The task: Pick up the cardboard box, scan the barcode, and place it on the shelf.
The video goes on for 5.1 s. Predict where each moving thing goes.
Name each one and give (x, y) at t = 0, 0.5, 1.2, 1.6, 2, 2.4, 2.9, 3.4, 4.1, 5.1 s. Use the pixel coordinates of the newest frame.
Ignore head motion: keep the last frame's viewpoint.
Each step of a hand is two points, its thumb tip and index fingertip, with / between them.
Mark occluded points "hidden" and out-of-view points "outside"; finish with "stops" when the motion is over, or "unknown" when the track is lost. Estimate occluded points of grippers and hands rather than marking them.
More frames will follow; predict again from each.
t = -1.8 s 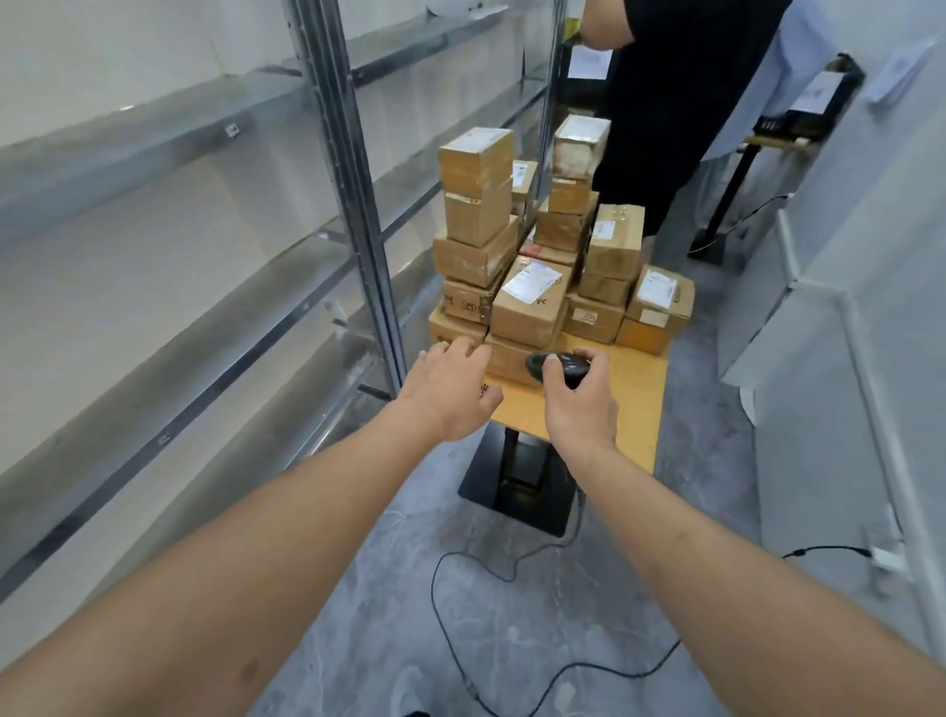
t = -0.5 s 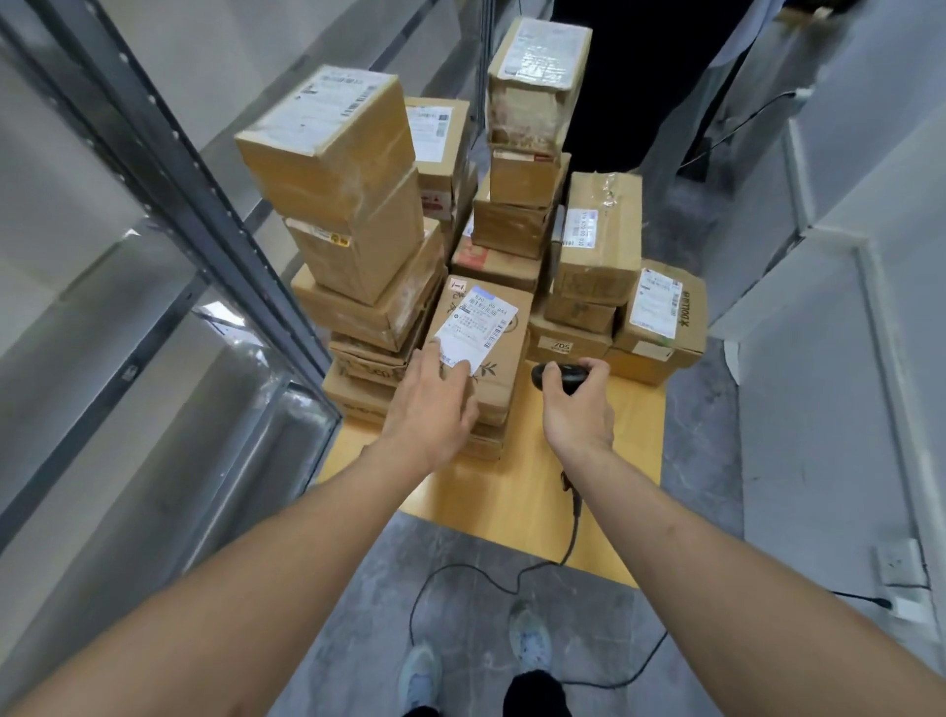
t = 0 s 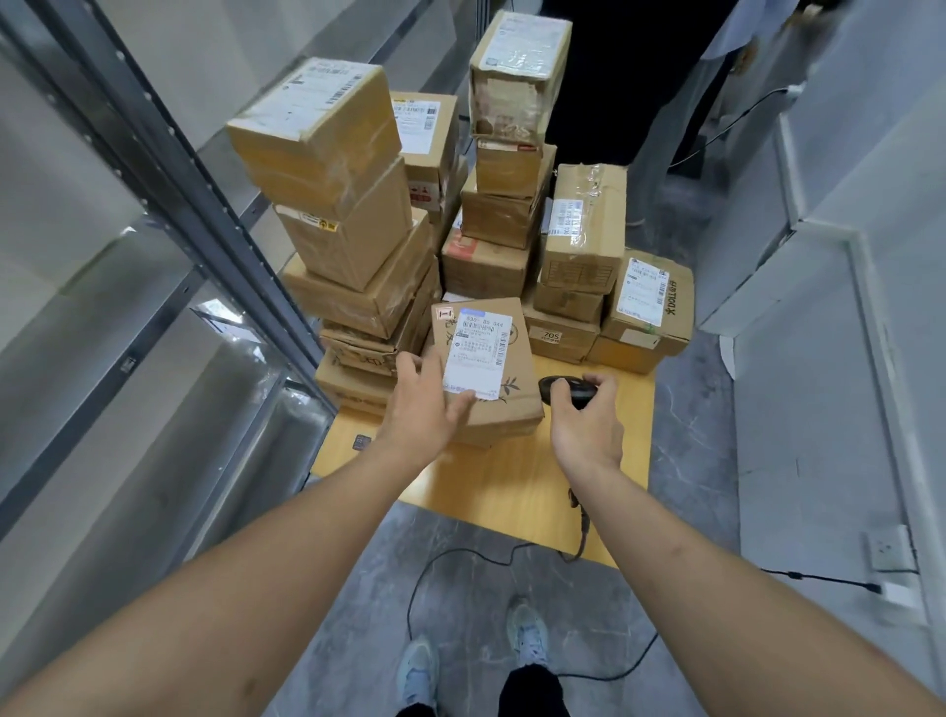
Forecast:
black handheld barcode scanner: (568, 390) (571, 394) (558, 393) (530, 456) (531, 491) (452, 529) outside hidden hidden hidden
cardboard box with leaf print: (485, 364) (487, 367) (483, 389) (451, 419) (417, 463) (315, 529) outside outside hidden hidden
left hand: (468, 393)/(444, 361) (468, 392)/(428, 350) (451, 408)/(452, 345) (415, 438)/(419, 371) (389, 508)/(376, 425) (290, 610)/(230, 538) outside unknown
right hand: (567, 381)/(585, 377) (571, 384)/(589, 377) (562, 375)/(571, 368) (527, 441)/(535, 424) (536, 481)/(525, 460) (444, 513)/(444, 496) outside unknown

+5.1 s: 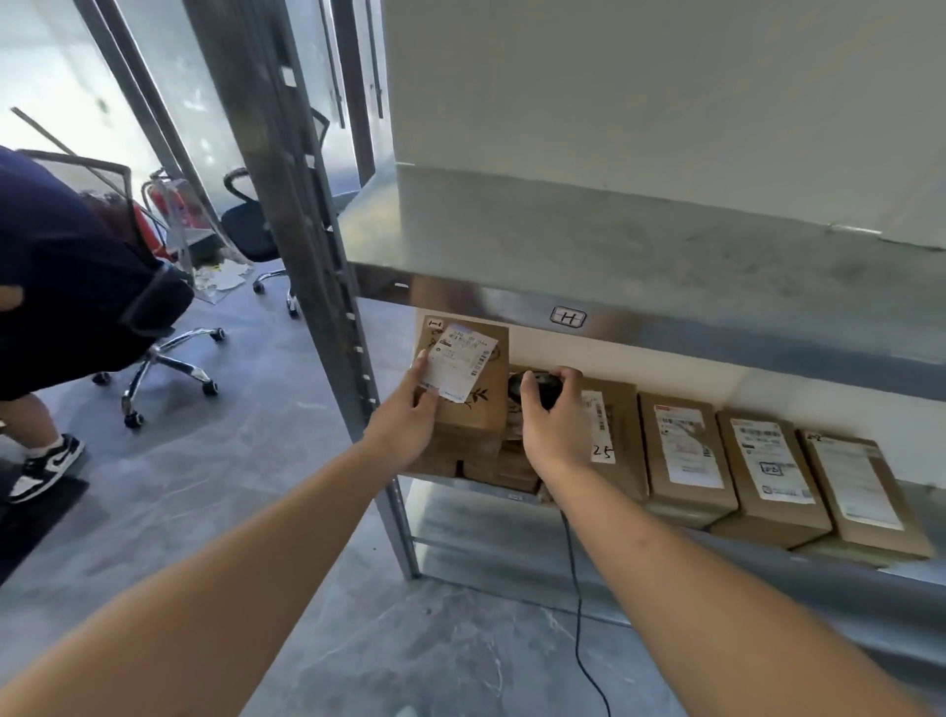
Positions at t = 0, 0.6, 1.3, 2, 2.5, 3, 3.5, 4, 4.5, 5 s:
black handheld barcode scanner: (535, 389) (510, 386) (570, 398) (792, 489) outside hidden hidden hidden hidden hidden
cardboard box with leaf print: (460, 381) (440, 375) (438, 367) (442, 361) (442, 361) hidden hidden hidden hidden hidden
left hand: (429, 381)/(419, 348) (481, 413)/(462, 356) (489, 406)/(475, 351) (688, 485)/(685, 438) outside outside unknown
right hand: (530, 372)/(549, 373) (504, 370)/(520, 373) (568, 383)/(583, 383) (806, 476)/(815, 476) outside unknown

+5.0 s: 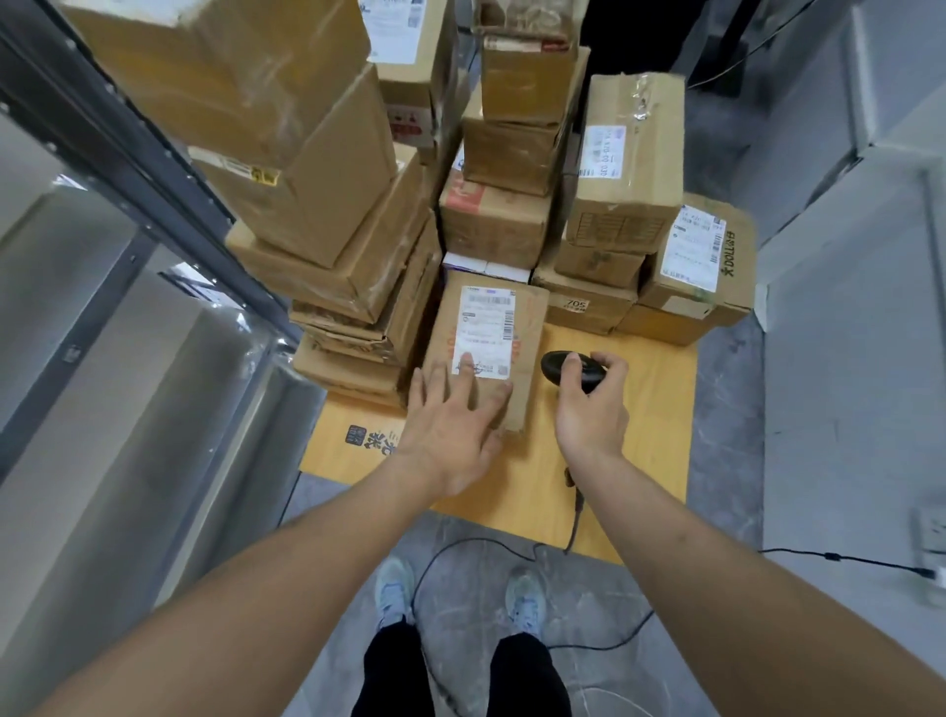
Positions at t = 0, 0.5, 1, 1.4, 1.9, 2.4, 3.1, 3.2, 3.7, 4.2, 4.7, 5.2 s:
black handheld barcode scanner: (572, 370) (589, 372) (631, 399) (644, 408) (686, 394) (624, 653) (90, 664) outside outside outside outside outside
cardboard box with orange print and white label: (485, 347) (500, 360) (541, 360) (553, 367) (554, 360) (416, 461) outside outside outside outside outside outside
left hand: (501, 425)/(507, 372) (491, 401)/(447, 362) (524, 402)/(499, 331) (534, 412)/(524, 325) (535, 445)/(508, 338) (347, 648)/(293, 495) outside outside outside outside outside outside
right hand: (580, 357)/(591, 357) (595, 361)/(608, 360) (629, 386)/(650, 388) (650, 395)/(665, 395) (708, 372)/(705, 370) (692, 653)/(675, 631) (14, 668)/(121, 602) outside outside outside outside outside

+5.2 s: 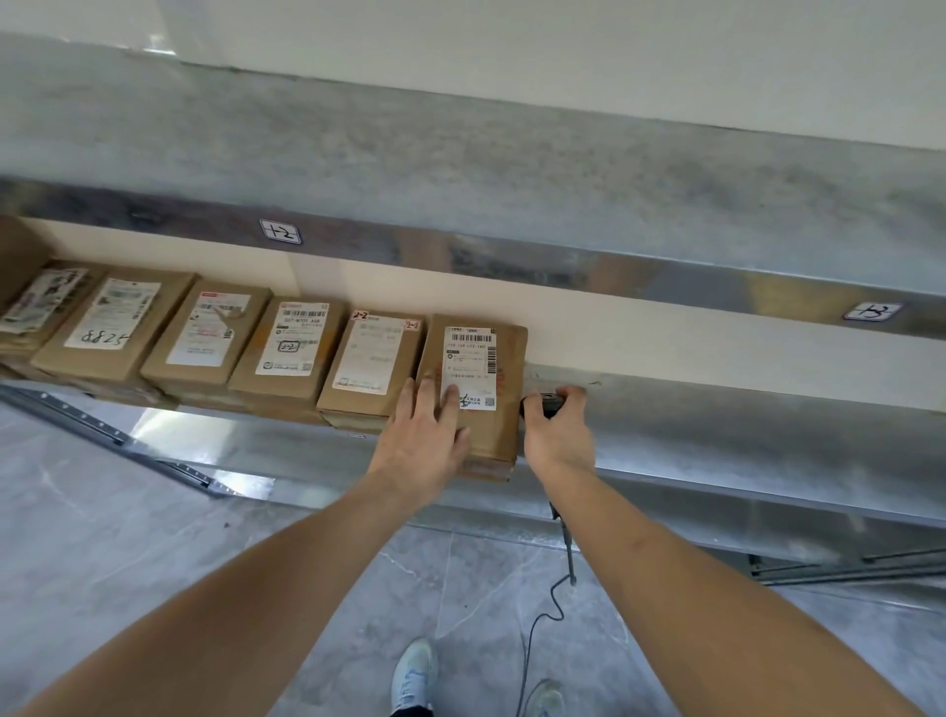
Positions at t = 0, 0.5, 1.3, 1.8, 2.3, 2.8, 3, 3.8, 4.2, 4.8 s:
black handheld barcode scanner: (547, 405) (547, 396) (807, 521) outside hidden hidden hidden hidden hidden hidden
left hand: (466, 422)/(448, 381) (470, 420)/(448, 383) (705, 502)/(697, 443) outside outside unknown
right hand: (538, 392)/(558, 394) (542, 383)/(560, 384) (832, 514)/(844, 514) outside unknown

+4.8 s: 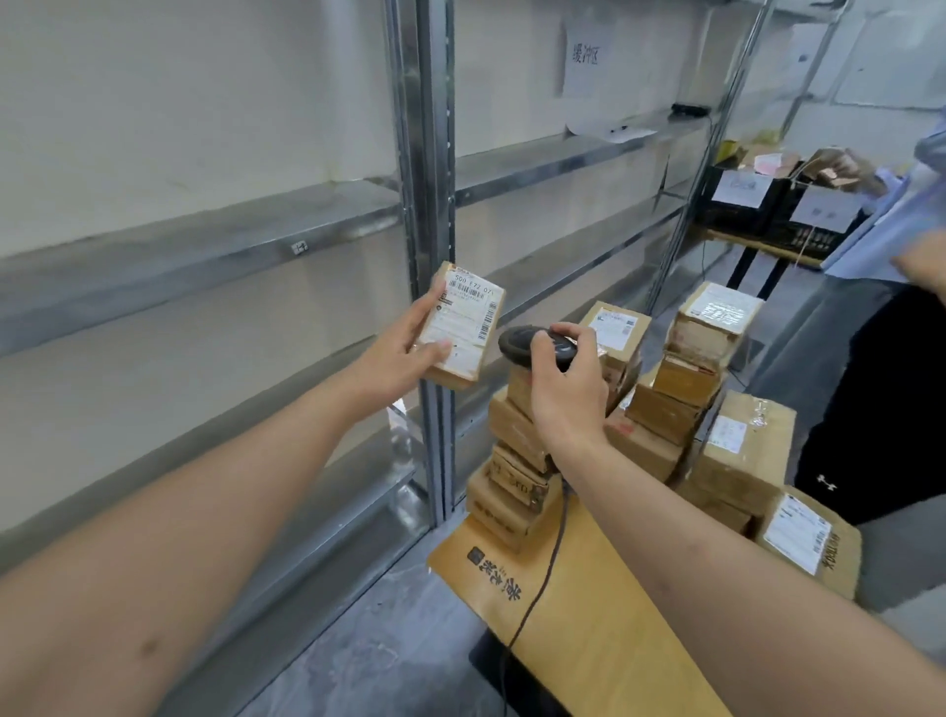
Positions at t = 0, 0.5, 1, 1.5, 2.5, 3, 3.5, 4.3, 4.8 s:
black handheld barcode scanner: (535, 347) (356, 425) (119, 522) outside outside hidden outside hidden hidden
small taped cardboard box with white label: (460, 325) (280, 430) (36, 554) outside outside hidden hidden hidden hidden
left hand: (444, 351)/(446, 290) (270, 454)/(274, 387) (27, 590)/(52, 494) outside unknown
right hand: (547, 336)/(551, 331) (350, 413)/(359, 401) (116, 514)/(129, 495) outside outside unknown

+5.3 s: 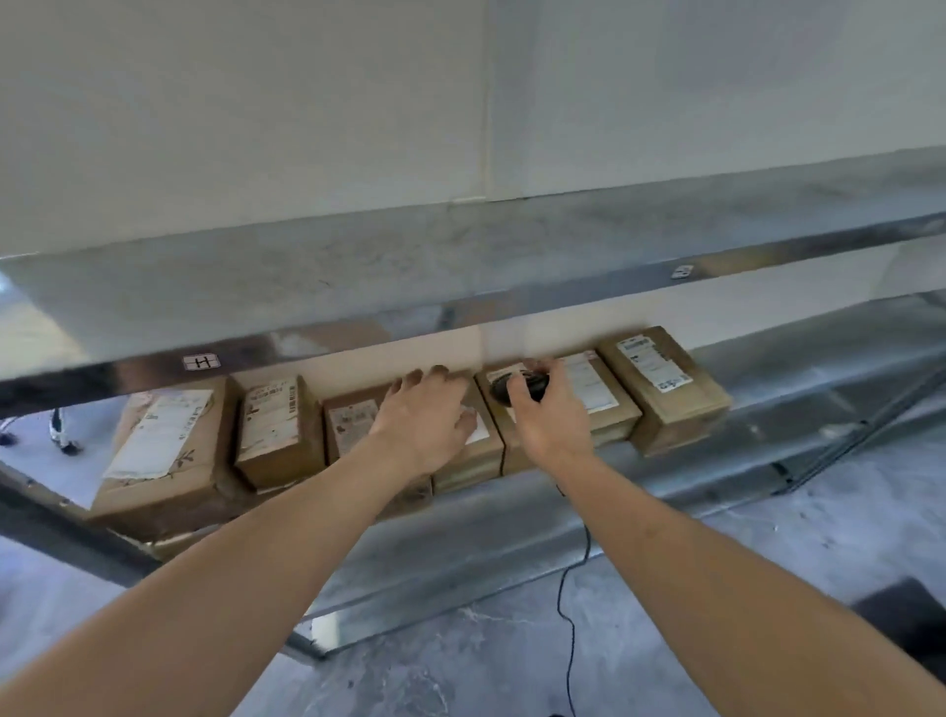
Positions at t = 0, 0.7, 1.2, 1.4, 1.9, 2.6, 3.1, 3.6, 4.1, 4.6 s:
black handheld barcode scanner: (520, 386) outside outside outside outside outside outside outside outside outside
left hand: (469, 410)/(462, 383) outside/(942, 441) outside outside outside outside outside outside outside outside
right hand: (515, 373)/(531, 373) outside outside outside outside outside outside outside outside outside

